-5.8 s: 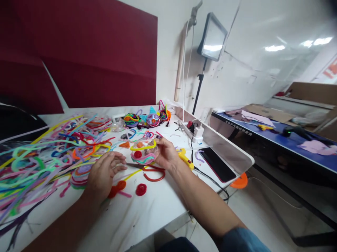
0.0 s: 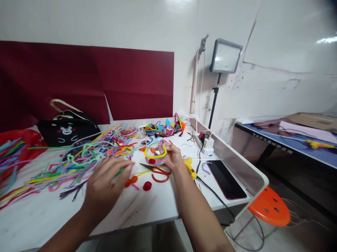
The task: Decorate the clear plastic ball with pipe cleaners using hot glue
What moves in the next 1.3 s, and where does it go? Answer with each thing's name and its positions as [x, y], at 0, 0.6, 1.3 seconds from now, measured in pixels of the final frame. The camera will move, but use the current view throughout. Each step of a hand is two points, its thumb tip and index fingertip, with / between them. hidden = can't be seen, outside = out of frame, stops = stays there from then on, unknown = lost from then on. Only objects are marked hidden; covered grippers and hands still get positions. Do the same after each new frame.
left hand: [123, 176]/[126, 172] [154, 151]/[155, 154] [156, 149]/[154, 153]

